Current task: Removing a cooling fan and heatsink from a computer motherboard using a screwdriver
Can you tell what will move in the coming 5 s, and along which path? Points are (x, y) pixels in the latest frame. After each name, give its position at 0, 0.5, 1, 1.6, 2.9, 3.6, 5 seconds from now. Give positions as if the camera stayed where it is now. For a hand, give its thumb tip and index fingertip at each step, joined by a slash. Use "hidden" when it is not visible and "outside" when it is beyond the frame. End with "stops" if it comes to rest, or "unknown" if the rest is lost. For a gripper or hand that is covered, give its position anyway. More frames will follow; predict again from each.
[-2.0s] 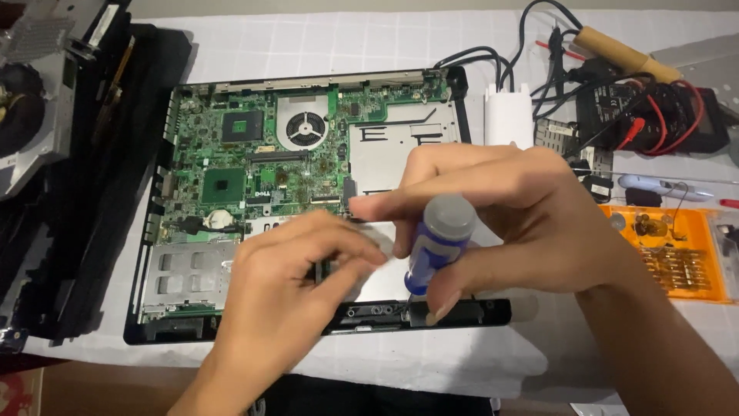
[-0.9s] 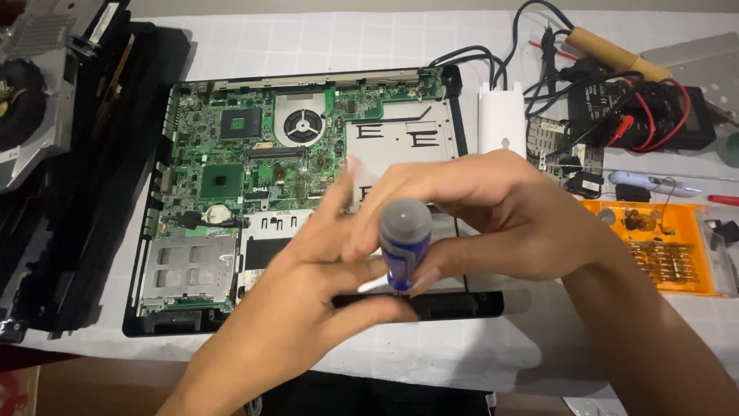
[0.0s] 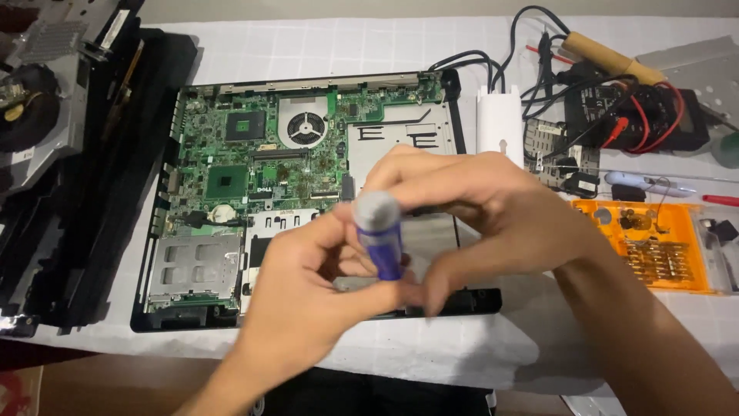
blue and gray screwdriver: (382, 240) (401, 239) (412, 233) (396, 244) (402, 239) (411, 245) (420, 161)
left hand: (420, 288)/(402, 252) (432, 295)/(413, 220) (418, 283)/(377, 283) (451, 293)/(410, 235) (419, 295)/(410, 245) (421, 304)/(414, 252) (378, 302)/(382, 299)
right hand: (418, 306)/(356, 232) (406, 303)/(357, 236) (410, 263)/(366, 194) (414, 267)/(368, 224) (406, 282)/(381, 227) (415, 309)/(362, 209) (429, 154)/(387, 111)

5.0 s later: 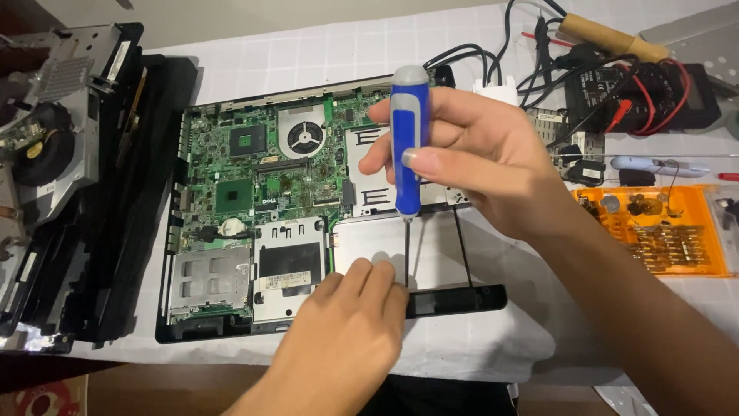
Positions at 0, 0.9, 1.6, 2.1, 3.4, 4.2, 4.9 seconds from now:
blue and gray screwdriver: (409, 168) (377, 217) (369, 263) (419, 260) (378, 251) (349, 260) (343, 257)
left hand: (385, 303)/(388, 300) (397, 281)/(401, 283) (408, 306)/(394, 292) (423, 303)/(420, 261) (425, 285)/(406, 244) (390, 318)/(412, 241) (406, 306)/(380, 268)
right hand: (414, 162)/(374, 121) (380, 231)/(347, 204) (393, 286)/(353, 240) (389, 305)/(363, 236) (424, 317)/(422, 312) (422, 316)/(421, 309) (426, 314)/(430, 316)

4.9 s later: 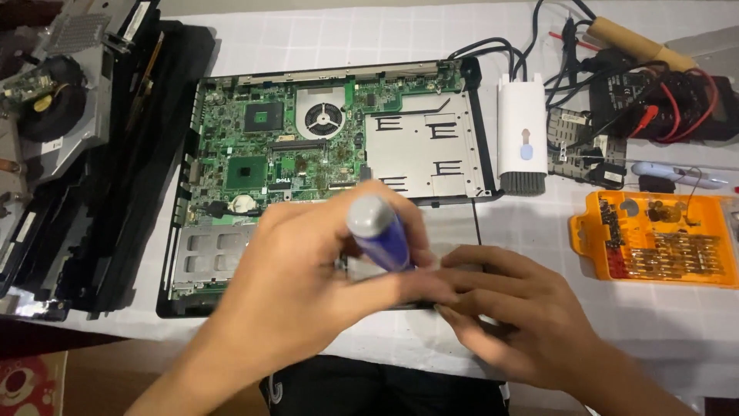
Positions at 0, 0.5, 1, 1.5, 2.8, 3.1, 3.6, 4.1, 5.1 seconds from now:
blue and gray screwdriver: (382, 237) (387, 222) (360, 248) (386, 228) (429, 235) (418, 254) (406, 257) (396, 249) (390, 291)
left hand: (446, 292)/(421, 251) (456, 272)/(436, 237) (450, 261)/(414, 259) (424, 254)/(427, 150) (458, 255)/(487, 169) (487, 276)/(477, 198) (471, 299)/(463, 212) (434, 275)/(453, 185) (406, 295)/(420, 278)
right hand: (445, 307)/(449, 309) (444, 310)/(440, 298) (443, 308)/(440, 299) (439, 309)/(435, 302) (441, 310)/(438, 302) (442, 308)/(440, 304) (447, 309)/(451, 311) (440, 310)/(436, 301) (440, 308)/(439, 298)

